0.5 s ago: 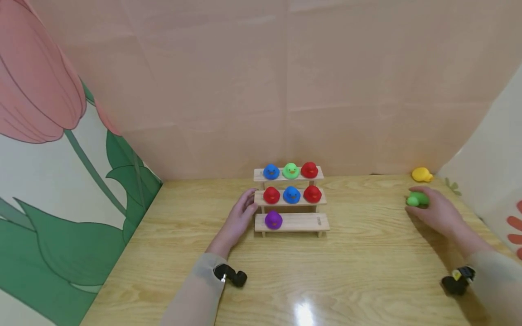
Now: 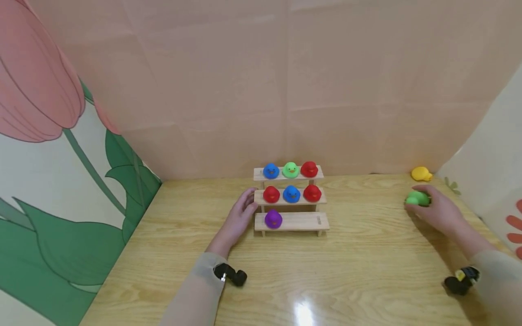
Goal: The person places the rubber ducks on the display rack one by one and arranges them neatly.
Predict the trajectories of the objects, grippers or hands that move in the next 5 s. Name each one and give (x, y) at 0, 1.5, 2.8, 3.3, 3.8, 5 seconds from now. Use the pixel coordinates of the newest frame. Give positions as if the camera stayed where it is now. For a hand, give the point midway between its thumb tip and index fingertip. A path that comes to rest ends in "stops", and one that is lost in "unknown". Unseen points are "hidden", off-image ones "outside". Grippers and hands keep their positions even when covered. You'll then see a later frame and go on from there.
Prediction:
green rubber duck: (418, 199) (395, 196) (380, 199) (356, 208) (324, 216) (295, 221)
right hand: (421, 196) (406, 195) (388, 199) (362, 211) (333, 218) (304, 222)

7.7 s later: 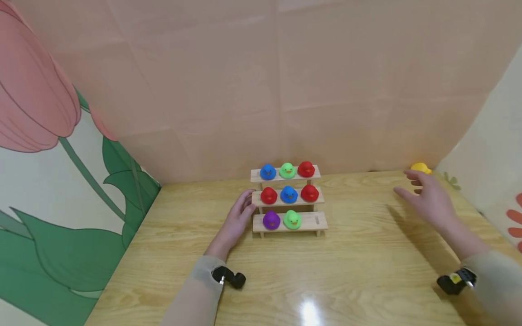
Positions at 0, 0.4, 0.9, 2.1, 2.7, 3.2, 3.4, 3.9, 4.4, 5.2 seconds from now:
yellow rubber duck: (420, 169) (420, 169) (422, 170) (412, 172) (410, 175) (403, 181) (398, 183) (393, 186) (392, 185) (359, 196)
right hand: (410, 180) (427, 172) (433, 171) (426, 172) (422, 174) (408, 182) (405, 183) (402, 185) (400, 184) (367, 197)

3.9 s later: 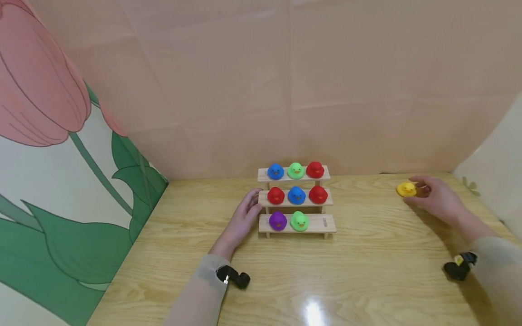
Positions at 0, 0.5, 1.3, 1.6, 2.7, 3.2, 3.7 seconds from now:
yellow rubber duck: (406, 189) (405, 189) (370, 200) (356, 208) (322, 223) stops
right hand: (416, 189) (414, 187) (379, 200) (364, 210) (331, 226) stops

